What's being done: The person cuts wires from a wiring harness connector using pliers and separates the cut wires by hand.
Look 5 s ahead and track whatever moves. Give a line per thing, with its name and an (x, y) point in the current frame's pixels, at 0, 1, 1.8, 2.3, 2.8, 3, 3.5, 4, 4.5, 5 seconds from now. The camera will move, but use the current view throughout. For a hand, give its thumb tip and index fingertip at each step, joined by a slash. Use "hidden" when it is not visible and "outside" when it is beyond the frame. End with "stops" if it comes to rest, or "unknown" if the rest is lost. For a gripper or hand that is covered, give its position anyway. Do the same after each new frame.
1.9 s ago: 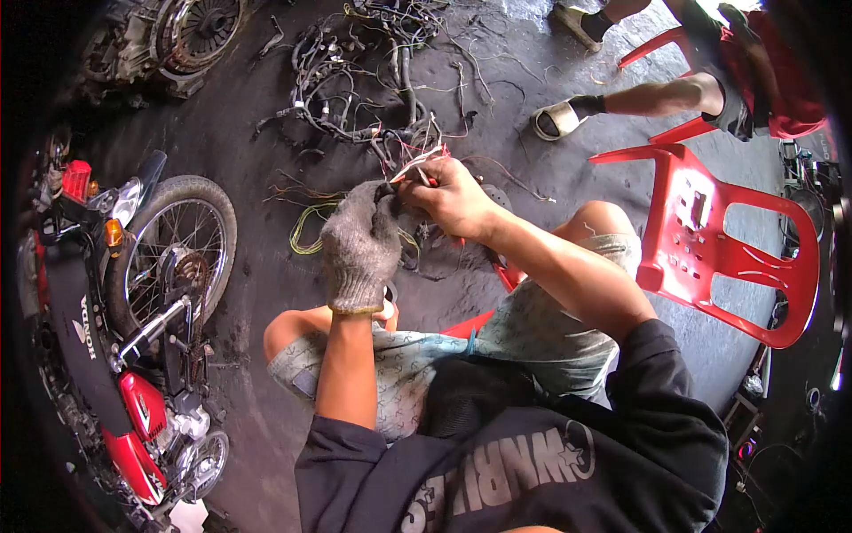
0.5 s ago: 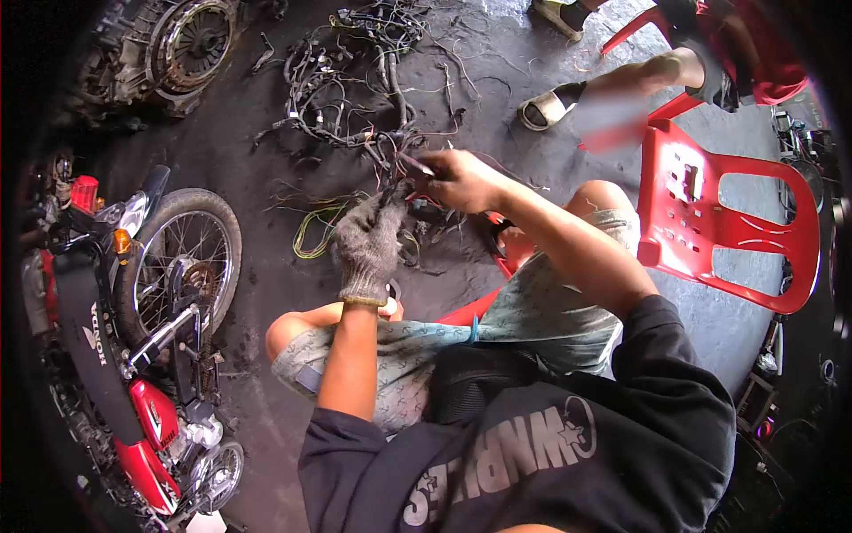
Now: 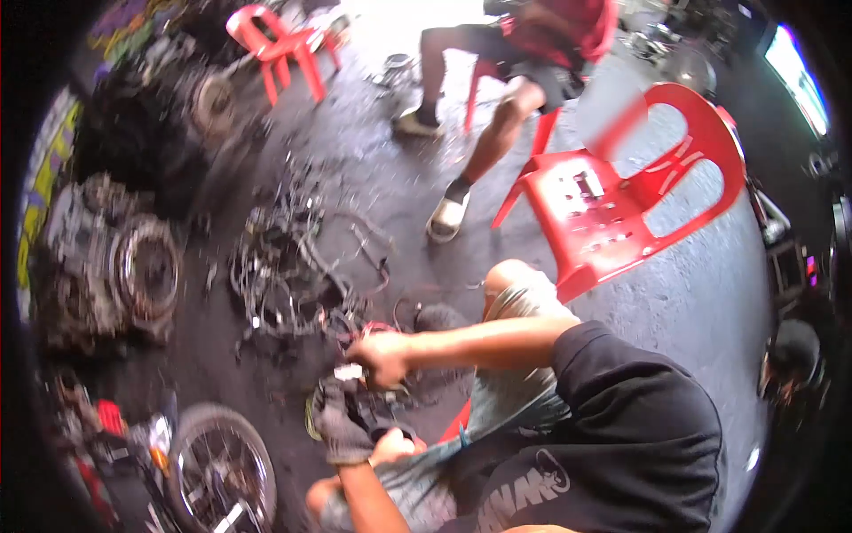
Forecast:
black connector with red and white wires: (357, 382) hidden (348, 379) (325, 380) (324, 380) (308, 379) (276, 412) (145, 441) (295, 444) (268, 421)
orange and black utility knife: (351, 372) hidden (345, 368) (350, 384) (350, 367) (343, 350) (325, 362) (372, 308) (412, 300) (409, 327)
left hand: (327, 384)/(341, 377) (414, 440)/(407, 434) (344, 385)/(335, 381) (300, 371)/(310, 372) (308, 371)/(312, 376) (277, 383)/(290, 372) (261, 410)/(263, 395) unknown
right hand: (371, 380)/(358, 368) (375, 360)/(369, 351) (356, 382)/(357, 368) (356, 392)/(355, 382) (360, 378)/(352, 362) (347, 368)/(346, 360) (330, 381)/(324, 370) (340, 307)/(345, 296) (396, 274)/(399, 284) (405, 319)/(402, 329)

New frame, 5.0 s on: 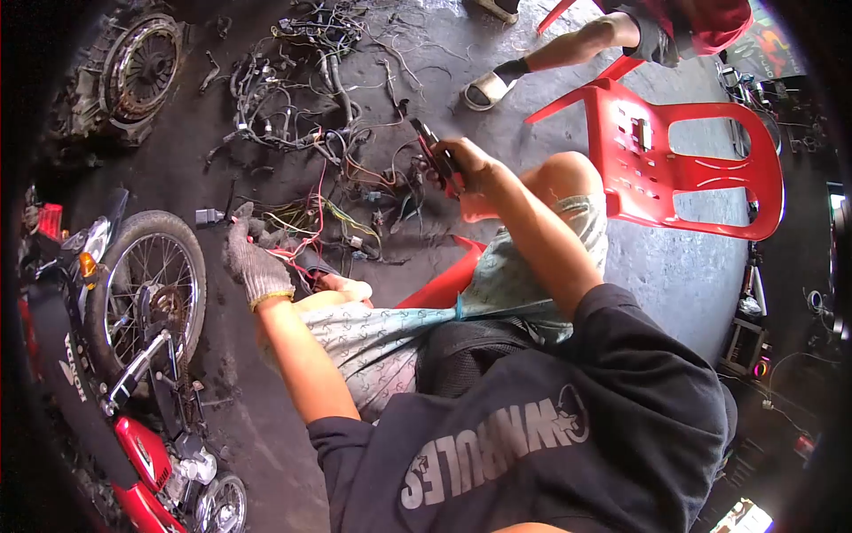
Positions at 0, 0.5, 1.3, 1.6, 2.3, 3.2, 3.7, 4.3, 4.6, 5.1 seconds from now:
black-handled cutting pliers: (406, 205) (406, 205) (406, 205) (417, 208) (432, 230) (385, 183) (357, 166) (382, 167) (391, 159) (404, 153)
black connector with red and white wires: (220, 217) (249, 183) (281, 164) (280, 170) (245, 175) (241, 247) (315, 188) (371, 188) (374, 173) (383, 160)
orange and black utility knife: (434, 153) (441, 167) (435, 196) (435, 197) (433, 201) hidden hidden hidden hidden hidden
left hand: (242, 218)/(246, 205) (272, 189)/(276, 185) (305, 178)/(304, 175) (309, 180)/(308, 179) (284, 192)/(281, 167) (293, 259)/(283, 224) (360, 231)/(353, 195) (379, 254)/(382, 236) (372, 241)/(372, 228) (357, 216)/(351, 199)
right hand: (430, 146)/(420, 156) (433, 170)/(434, 167) (412, 213)/(402, 198) (418, 214)/(418, 210) (456, 226)/(453, 221) (433, 229)/(372, 151) (365, 233)/(347, 178) (381, 211)/(362, 183) (377, 191)/(369, 175) (371, 173)/(379, 158)

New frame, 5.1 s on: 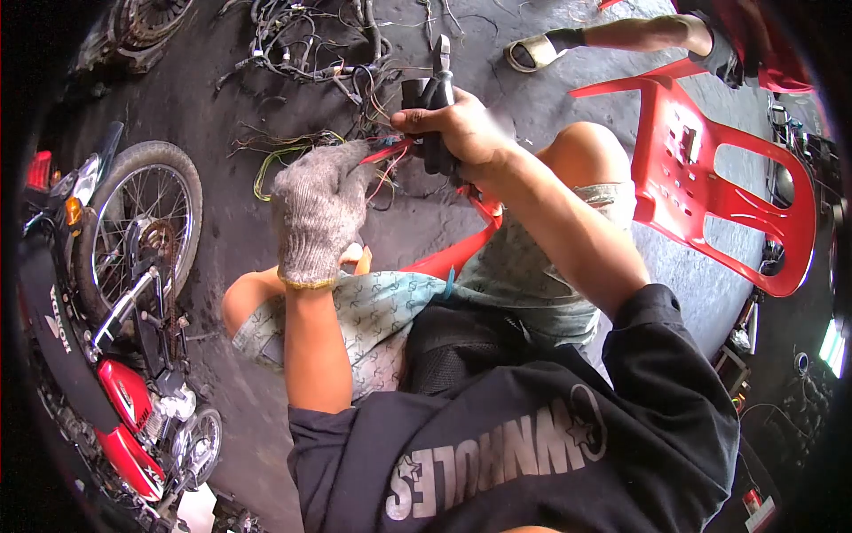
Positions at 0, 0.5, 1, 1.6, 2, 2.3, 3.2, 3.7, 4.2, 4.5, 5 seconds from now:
black-handled cutting pliers: (438, 107) (432, 106) (407, 116) (400, 108) (412, 108) (421, 141) (397, 156) (403, 166) (406, 177) (396, 168) (392, 181)
black connector with red and white wires: (410, 109) (405, 115) (391, 142) (382, 128) (379, 106) (327, 88) (374, 99) (374, 105) (372, 110) (350, 95) (350, 109)
left hand: (368, 173)/(363, 151) (392, 163)/(391, 150) (388, 181)/(386, 177) (387, 186)/(391, 170) (362, 152)/(367, 158) (319, 133)/(336, 134) (365, 153)/(369, 161) (385, 172)/(382, 171) (387, 175)/(381, 186) (370, 154)/(351, 181) (366, 163)/(344, 182)
right hand: (392, 123)/(405, 106) (385, 133)/(402, 111) (388, 165)/(401, 121) (378, 148)/(393, 111) (391, 124)/(394, 105) (423, 164)/(401, 145) (414, 185)/(390, 170) (415, 192)/(395, 182) (421, 204)/(397, 196) (418, 218)/(382, 171) (400, 257)/(384, 210)

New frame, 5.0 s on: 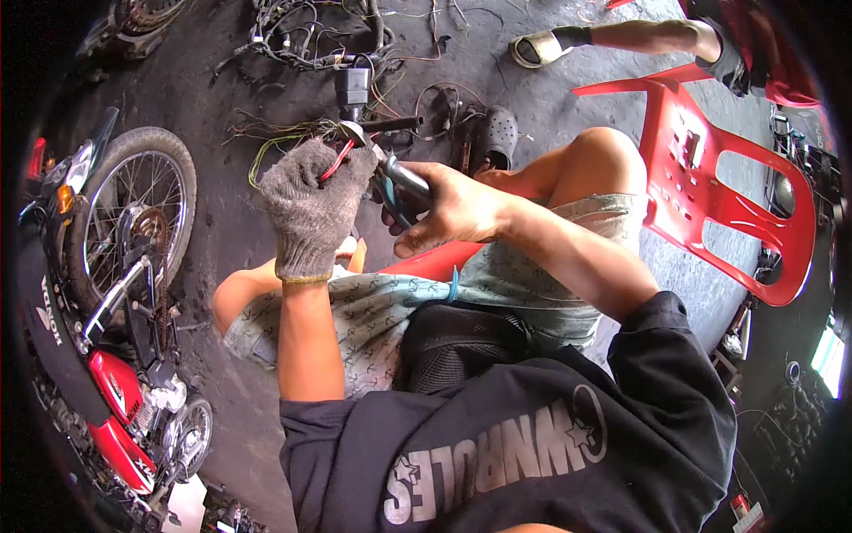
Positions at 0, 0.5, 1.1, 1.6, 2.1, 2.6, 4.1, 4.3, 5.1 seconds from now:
black-handled cutting pliers: (393, 173) (393, 174) (393, 137) (396, 121) (410, 115) (408, 115) (430, 113) (421, 139) (419, 139)
black connector with red and white wires: (351, 96) (353, 97) (364, 67) (378, 57) (399, 50) (396, 51) (388, 101) (387, 88) (395, 77)
left hand: (366, 153)/(342, 173) (374, 156)/(340, 176) (348, 120)/(355, 146) (344, 103)/(353, 121) (377, 104)/(371, 126) (362, 99)/(357, 130) (328, 102)/(331, 119) (350, 100)/(350, 111) (396, 99)/(381, 114)
right hand: (399, 253)/(383, 203) (397, 238)/(394, 211) (404, 176)/(408, 147) (411, 179)/(402, 155) (421, 151)/(422, 126) (419, 150)/(416, 121) (433, 158)/(447, 101) (417, 191)/(406, 165) (427, 180)/(428, 156)

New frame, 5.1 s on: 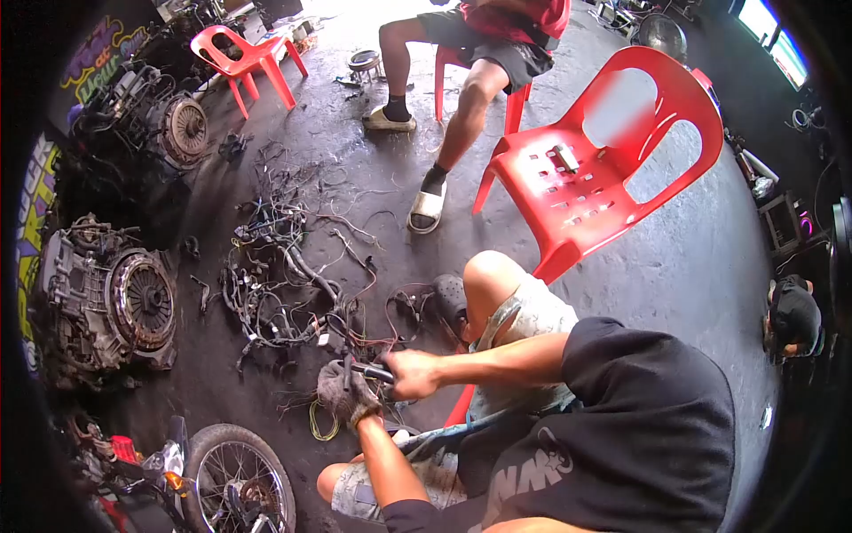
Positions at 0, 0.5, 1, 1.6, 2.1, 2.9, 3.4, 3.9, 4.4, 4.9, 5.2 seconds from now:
black-handled cutting pliers: (373, 372) (382, 365) (380, 355) (376, 369) (377, 373) (373, 373) (372, 365) (372, 368) (375, 362) stops
black connector with red and white wires: (338, 346) (358, 328) (347, 326) (333, 336) (338, 335) (326, 335) (329, 335) (333, 332) (336, 330) (331, 331) (328, 336)
left hand: (347, 358)/(348, 369) (349, 354)/(350, 359) (332, 361)/(342, 367) (331, 379)/(331, 399) (335, 375)/(333, 397) (325, 379)/(329, 402) (328, 377)/(332, 400) (325, 376)/(333, 398) (331, 372)/(336, 398) (334, 373)/(329, 388) (332, 372)/(342, 387)
right hand: (392, 390)/(386, 375) (401, 387)/(396, 370) (396, 375)/(389, 363) (398, 389)/(372, 377) (412, 391)/(370, 377) (398, 390)/(367, 372) (396, 384)/(364, 367) (396, 389)/(373, 364) (395, 385)/(373, 354) (397, 382)/(380, 353) (396, 382)/(382, 354)

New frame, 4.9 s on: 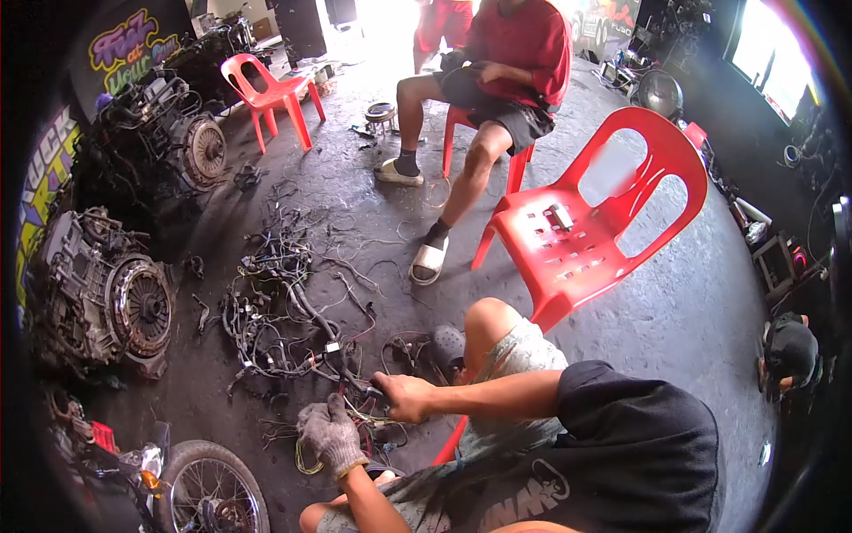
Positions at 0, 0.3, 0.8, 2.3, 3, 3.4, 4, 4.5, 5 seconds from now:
black-handled cutting pliers: (370, 386) (370, 390) (368, 377) (331, 429) (365, 414) (365, 398) (369, 386) (365, 410) (371, 412)
black connector with red and white wires: (334, 358) (330, 363) (344, 359) (276, 442) (305, 391) (328, 365) stops
left hand: (333, 397)/(326, 411) (331, 396)/(338, 412) (324, 407)/(333, 410) (309, 462)/(309, 460) (332, 412)/(337, 415) (323, 407)/(316, 399) (336, 395)/(345, 404) (323, 396)/(326, 393) (330, 394)/(339, 396)
right hand: (392, 412)/(378, 384) (391, 412)/(380, 385) (389, 409)/(380, 384) (350, 446)/(335, 436) (372, 424)/(360, 413) (384, 421)/(379, 414) (395, 401)/(384, 386) (389, 441)/(376, 431) (393, 433)/(373, 432)

